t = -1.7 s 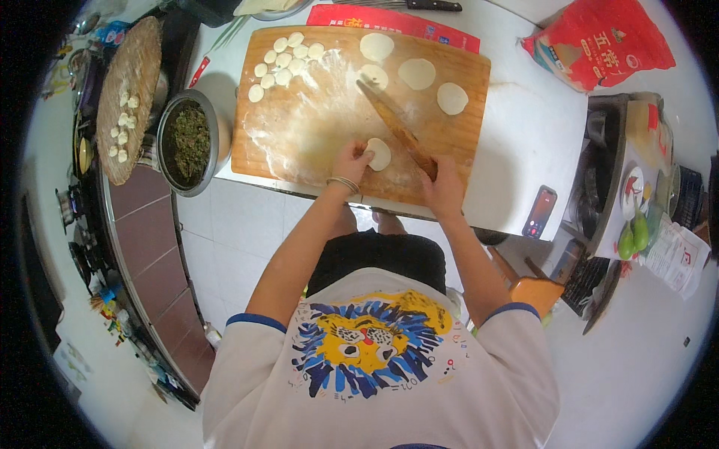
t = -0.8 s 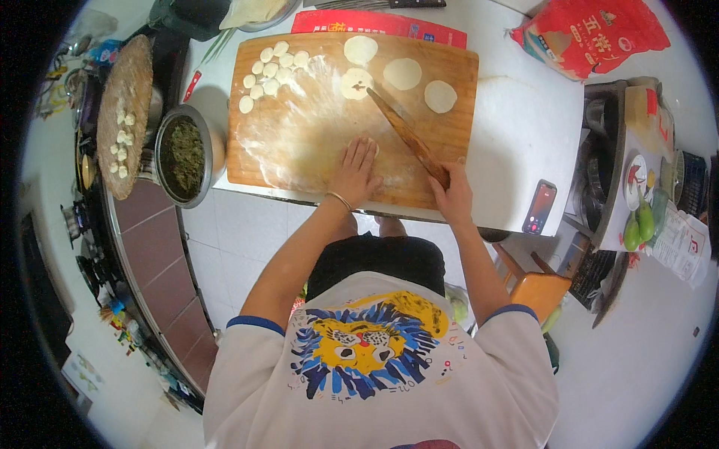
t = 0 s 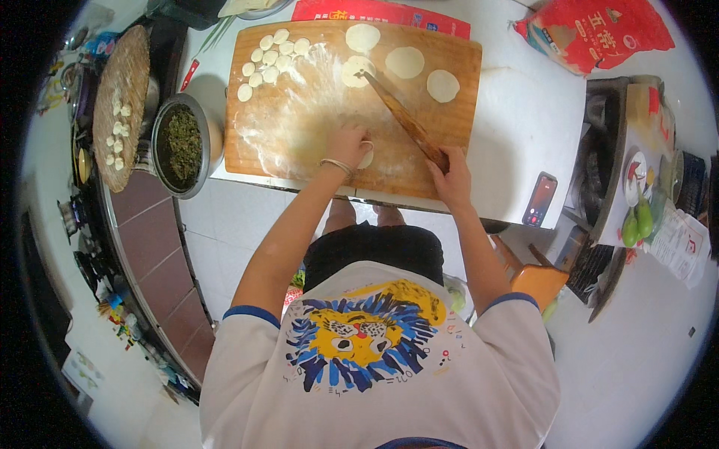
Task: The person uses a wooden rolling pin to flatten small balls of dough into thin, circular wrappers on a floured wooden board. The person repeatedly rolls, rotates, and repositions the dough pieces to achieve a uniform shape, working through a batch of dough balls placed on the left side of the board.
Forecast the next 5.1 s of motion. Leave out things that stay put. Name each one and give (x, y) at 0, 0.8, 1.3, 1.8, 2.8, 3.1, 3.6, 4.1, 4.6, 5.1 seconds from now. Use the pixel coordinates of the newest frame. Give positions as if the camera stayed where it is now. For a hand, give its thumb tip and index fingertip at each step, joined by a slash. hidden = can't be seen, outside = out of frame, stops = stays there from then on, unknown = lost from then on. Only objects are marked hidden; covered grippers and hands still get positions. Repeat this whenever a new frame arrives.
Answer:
wooden rolling pin: (407, 121) (388, 145) (384, 153) (406, 118) (378, 161) (369, 150) (387, 129) (425, 130) (438, 110) (413, 109)
round piece of dough: (359, 154) (378, 154) (378, 154) (381, 155) (356, 148) (356, 148) (357, 150) (381, 146) (428, 114) (428, 114)
left hand: (370, 143)/(365, 137) (353, 141)/(348, 110) (349, 146)/(342, 114) (376, 167)/(380, 137) (332, 165)/(321, 140) (335, 151)/(323, 122) (351, 150)/(341, 128) (377, 150)/(377, 139) (326, 81)/(317, 67) (318, 94)/(312, 79)
right hand: (428, 162)/(442, 149) (404, 156)/(415, 130) (405, 149)/(416, 122) (430, 161)/(441, 147) (404, 172)/(403, 149) (390, 147)/(394, 122) (416, 164)/(421, 152) (447, 172)/(452, 164) (459, 164)/(462, 156) (438, 158)/(444, 149)

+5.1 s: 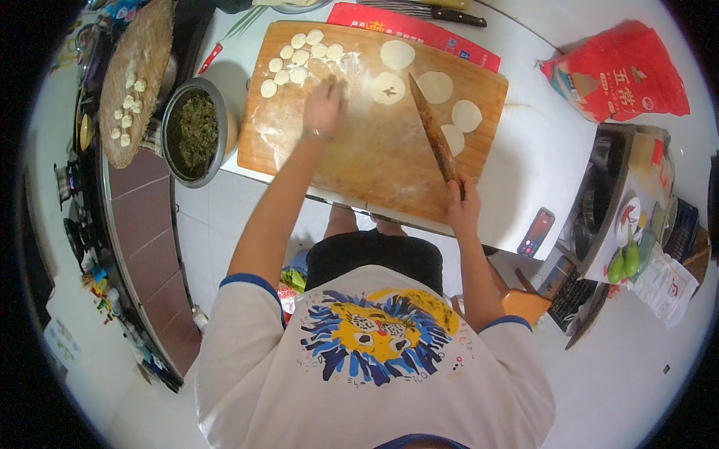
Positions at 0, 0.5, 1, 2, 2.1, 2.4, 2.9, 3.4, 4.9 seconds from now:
wooden rolling pin: (434, 132) (389, 153) (367, 173) (398, 133) (400, 135) (396, 172) (379, 178) (379, 167) (369, 141)
round piece of dough: (314, 66) (314, 66) (314, 66) (367, 169) (371, 172) (356, 185) stops
left hand: (342, 102)/(338, 85) (352, 172)/(339, 151) (339, 176)/(329, 146) (378, 171)/(372, 149) (381, 172)/(379, 149) (348, 177)/(337, 150) (348, 184)/(335, 152) (345, 163)/(332, 130) (342, 142)/(330, 112)
right hand: (450, 184)/(456, 175) (418, 183)/(427, 170) (396, 178)/(404, 148) (416, 172)/(423, 168) (419, 173)/(426, 169) (414, 189)/(422, 172) (394, 178)/(405, 146) (394, 182)/(402, 160) (385, 142)/(394, 118)

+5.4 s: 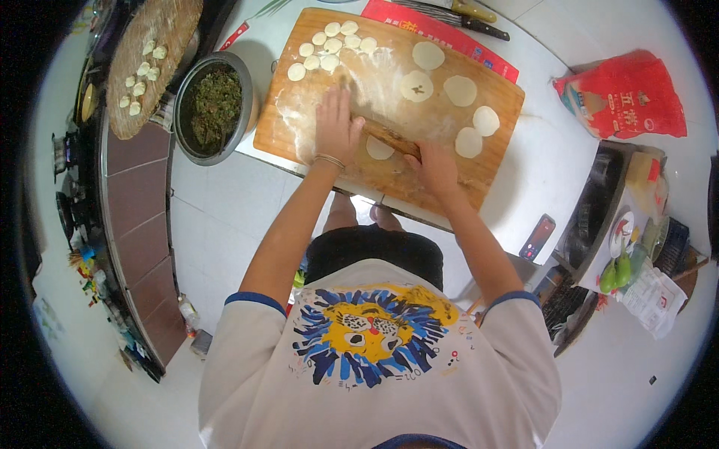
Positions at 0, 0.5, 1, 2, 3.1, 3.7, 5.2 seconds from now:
wooden rolling pin: (395, 141) (423, 142) (387, 146) (429, 114) (381, 159) (435, 119) (392, 147)
round piece of dough: (380, 146) (382, 146) (378, 149) (384, 142) (371, 146) (376, 144) (438, 119)
left hand: (362, 119)/(343, 90) (375, 160)/(385, 133) (353, 142)/(346, 109) (398, 156)/(390, 128) (340, 157)/(329, 125) (394, 179)/(389, 145) (358, 139)/(349, 107)
right hand: (408, 160)/(417, 144) (438, 170)/(449, 157) (404, 141)/(418, 114) (433, 158)/(445, 144) (397, 164)/(404, 136) (446, 161)/(452, 159) (406, 147)/(414, 121)

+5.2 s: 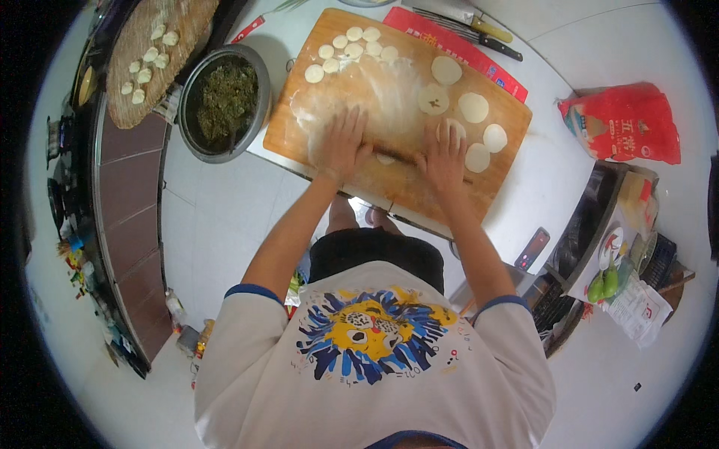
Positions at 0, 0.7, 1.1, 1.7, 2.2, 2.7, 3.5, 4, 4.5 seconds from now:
wooden rolling pin: (399, 155) (398, 154) (390, 149) (385, 146) (385, 146) (385, 146) (392, 155) (390, 139) (396, 144)
left hand: (371, 146)/(363, 114) (372, 147)/(366, 112) (370, 164)/(370, 130) unknown
right hand: (416, 158)/(427, 133) (417, 158)/(430, 131) (489, 224)/(506, 218) (509, 268)/(529, 266) (512, 267)/(532, 266) (454, 198)/(467, 181) (417, 164)/(417, 146) (407, 134)/(415, 105) (418, 160)/(418, 142)

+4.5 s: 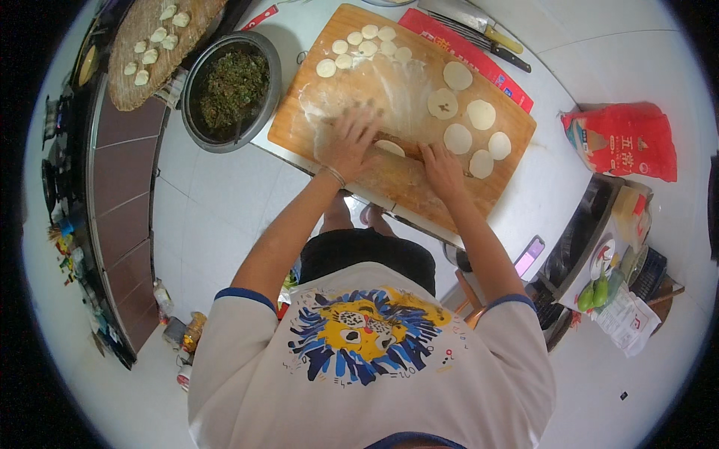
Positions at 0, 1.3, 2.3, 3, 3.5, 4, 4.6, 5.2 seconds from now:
wooden rolling pin: (399, 145) (387, 158) (440, 130) (405, 161) (403, 160) (418, 150) (418, 150) (414, 142)
left hand: (379, 151)/(382, 118) (357, 167)/(356, 134) (385, 149)/(385, 140) (372, 158)/(371, 125) (365, 175)/(362, 142) (391, 170)/(399, 140) (379, 165)/(382, 137) (389, 141)/(379, 128)
right hand: (422, 161)/(423, 144) (412, 170)/(426, 144) (449, 178)/(457, 170) (422, 173)/(430, 151) (424, 189)/(431, 167) (523, 236)/(543, 245) (516, 253)/(528, 257) (434, 182)/(445, 166)

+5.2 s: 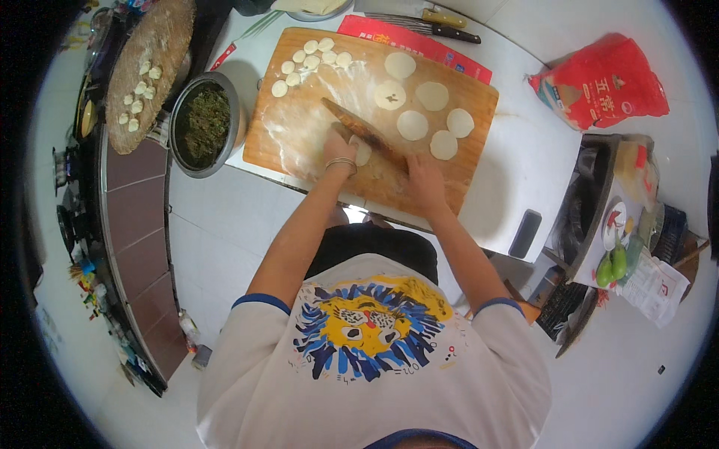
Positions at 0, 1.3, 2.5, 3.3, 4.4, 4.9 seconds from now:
wooden rolling pin: (373, 138) (354, 160) (360, 156) (359, 154) (361, 162) (425, 132)
round piece of dough: (357, 150) (366, 79) stops
round piece of dough: (344, 59) hidden (353, 155) (359, 152) (359, 152) (365, 158)
left hand: (355, 143)/(345, 133) (317, 165)/(317, 134) (349, 157)/(356, 144) (334, 144)/(334, 116) (332, 152)/(335, 122) (367, 148)/(371, 132)
right hand: (402, 174)/(410, 157) (387, 180)/(390, 164) (379, 177)/(390, 171) (385, 164)/(397, 142) (392, 170)/(408, 150) (421, 184)/(431, 184)

